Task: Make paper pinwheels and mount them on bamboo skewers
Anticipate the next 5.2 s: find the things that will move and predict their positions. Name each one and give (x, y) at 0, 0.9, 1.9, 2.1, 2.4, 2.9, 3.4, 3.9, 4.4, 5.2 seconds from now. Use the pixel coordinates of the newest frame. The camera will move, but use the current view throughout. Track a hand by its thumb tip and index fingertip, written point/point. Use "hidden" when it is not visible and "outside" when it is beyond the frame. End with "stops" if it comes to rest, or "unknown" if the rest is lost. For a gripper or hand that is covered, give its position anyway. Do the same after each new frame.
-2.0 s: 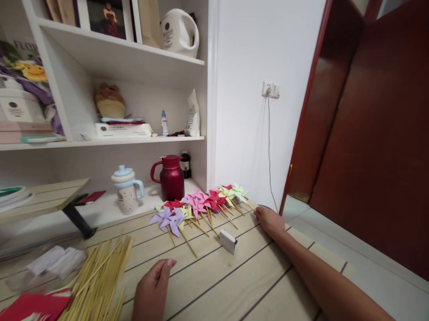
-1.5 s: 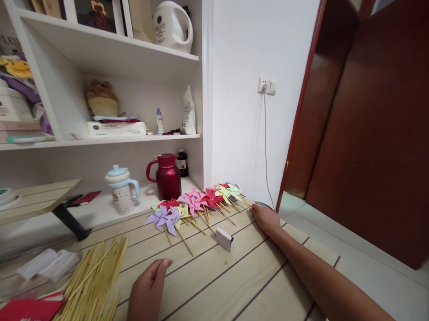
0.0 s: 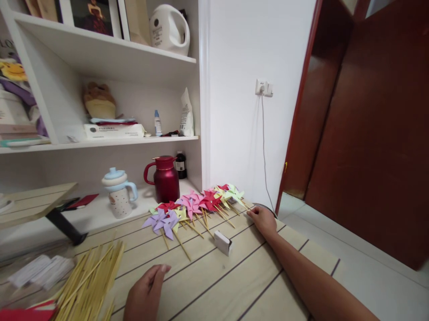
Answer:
light green paper pinwheel on a skewer: (235, 194) (234, 199) (239, 203) (239, 203) (239, 203) (239, 197) (159, 246) (162, 246) (162, 243) (165, 243)
small clear box of pins: (223, 243) (223, 243) (223, 243) (223, 243) (223, 243) (223, 243) (223, 243) (224, 244) (225, 246) (237, 246)
left hand: (165, 267)/(170, 271) (165, 268)/(169, 270) (165, 268)/(170, 270) (165, 269)/(169, 271) (166, 268)/(170, 271) (165, 268)/(172, 272) (161, 268)/(170, 272) (135, 268)/(147, 263) (147, 265)/(156, 266) (149, 265)/(158, 266)
right hand: (249, 212)/(250, 216) (248, 214)/(251, 214) (257, 214)/(260, 211) (251, 216)/(255, 218) (253, 215)/(256, 219) (250, 211)/(252, 218) (187, 228)/(190, 236) (197, 234)/(195, 233) (230, 249)/(219, 230) (197, 244)/(196, 237)

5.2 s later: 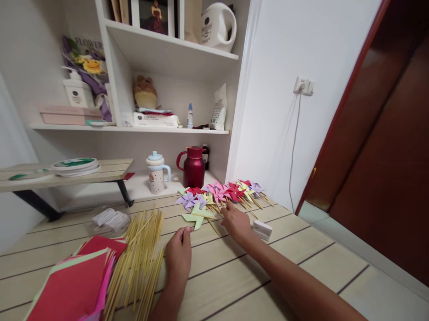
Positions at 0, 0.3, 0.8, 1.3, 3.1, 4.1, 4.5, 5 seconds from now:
light green paper pinwheel on a skewer: (198, 216) (194, 211) (206, 201) stops
small clear box of pins: (262, 231) (262, 231) (262, 231) (262, 231) (261, 229) (247, 240) (239, 233) (203, 214)
left hand: (189, 228)/(194, 231) (186, 227)/(191, 229) (190, 228)/(194, 232) (191, 229)/(195, 232) (212, 306)/(218, 311) (202, 305)/(211, 300) (202, 306)/(211, 299) (201, 310)/(210, 311)
right hand: (224, 223)/(222, 218) (221, 215)/(222, 220) (221, 216)/(223, 223) (223, 216)/(226, 224) (258, 235)/(262, 215) (251, 229)/(235, 224) (241, 223)/(238, 226) (204, 205)/(204, 201)

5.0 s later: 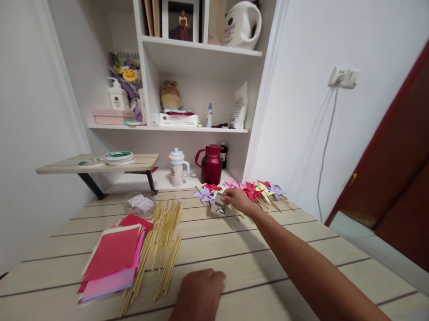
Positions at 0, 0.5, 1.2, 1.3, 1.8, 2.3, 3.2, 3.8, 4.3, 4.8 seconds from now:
small clear box of pins: (219, 207) (204, 208) stops
red paper square with diagonal slits: (114, 252) (114, 252) (114, 252) (114, 252) (114, 252) (122, 245) (118, 249) (120, 221) (222, 221) (230, 225)
left hand: (214, 287)/(222, 290) (214, 284)/(219, 281) (217, 281)/(222, 287) (217, 283)/(221, 291) (131, 256)/(139, 241) (121, 275)/(133, 244) (116, 262)/(124, 248) (114, 228)/(118, 226) (214, 234)/(224, 228) (209, 228)/(205, 212)
right hand: (220, 199)/(220, 196) (202, 200)/(202, 195) (202, 230)/(196, 229) (197, 249)/(188, 243) (197, 254)/(189, 255) (198, 257)/(192, 259) (199, 258)/(192, 260) (200, 235)/(195, 234) (223, 209)/(218, 207) (229, 214)/(225, 199)

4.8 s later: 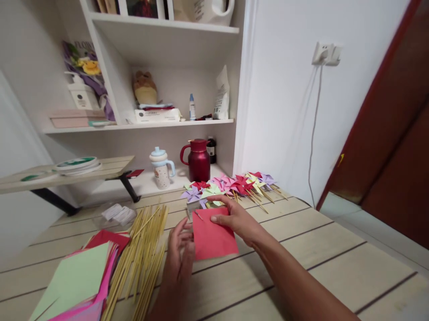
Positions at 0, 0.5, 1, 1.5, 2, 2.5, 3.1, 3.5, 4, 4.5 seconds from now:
red paper square with diagonal slits: (214, 233) (207, 246) (178, 239) (185, 230) (189, 246) (193, 265) (167, 238) (158, 238) stops
left hand: (187, 241)/(185, 220) (204, 246)/(209, 237) (182, 231)/(186, 225) (184, 233)/(191, 227) (174, 229)/(195, 229) (195, 248)/(204, 247) (179, 231)/(179, 225) (173, 230)/(175, 221) (176, 231)/(181, 225) (173, 230)/(176, 222)
right hand: (211, 219)/(208, 201) (211, 230)/(202, 211) (204, 217)/(202, 204) (202, 221)/(207, 203) (207, 232)/(201, 211) (210, 246)/(197, 223) (206, 220)/(202, 209) (196, 247)/(178, 240) (189, 241)/(191, 243) (189, 246)/(185, 237)

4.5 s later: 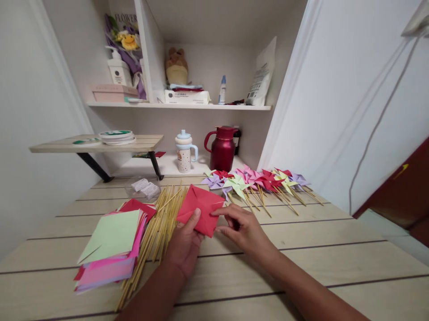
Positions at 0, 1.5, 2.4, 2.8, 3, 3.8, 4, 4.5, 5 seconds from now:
red paper square with diagonal slits: (200, 210) (208, 212) (206, 211) (217, 219) (223, 225) (224, 211) (223, 212) (222, 213) (221, 215)
left hand: (201, 209)/(202, 202) (211, 214)/(216, 215) (214, 217)/(214, 223) (221, 227)/(220, 237) (226, 231)/(223, 240) (223, 220)/(219, 219) (221, 220)/(220, 223) (221, 220)/(220, 229) (219, 221)/(216, 231)
right hand: (216, 226)/(212, 217) (220, 218)/(221, 224) (222, 215)/(224, 214) (227, 224)/(221, 217) (225, 230)/(226, 228) (227, 211)/(224, 207) (227, 210)/(222, 206) (233, 203)/(226, 208) (223, 215)/(223, 208)

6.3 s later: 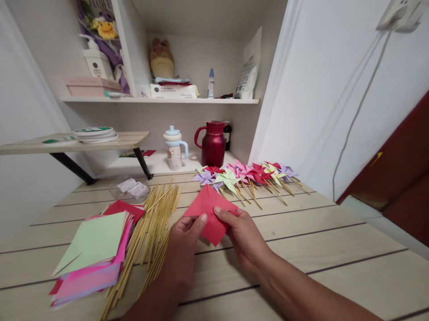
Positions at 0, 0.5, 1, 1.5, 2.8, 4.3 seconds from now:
red paper square with diagonal slits: (210, 213) (208, 212) (207, 211) (213, 211) (181, 200) (194, 206)
left hand: (208, 214)/(209, 214) (206, 213)/(204, 217) (205, 214)/(201, 219) (204, 212)/(209, 215) (177, 200)/(182, 206) (197, 209)/(197, 224)
right hand: (215, 208)/(211, 211) (214, 207)/(211, 210) (211, 211)/(207, 209) (213, 209)/(212, 208) (208, 224)/(199, 203) (209, 212)/(211, 220)

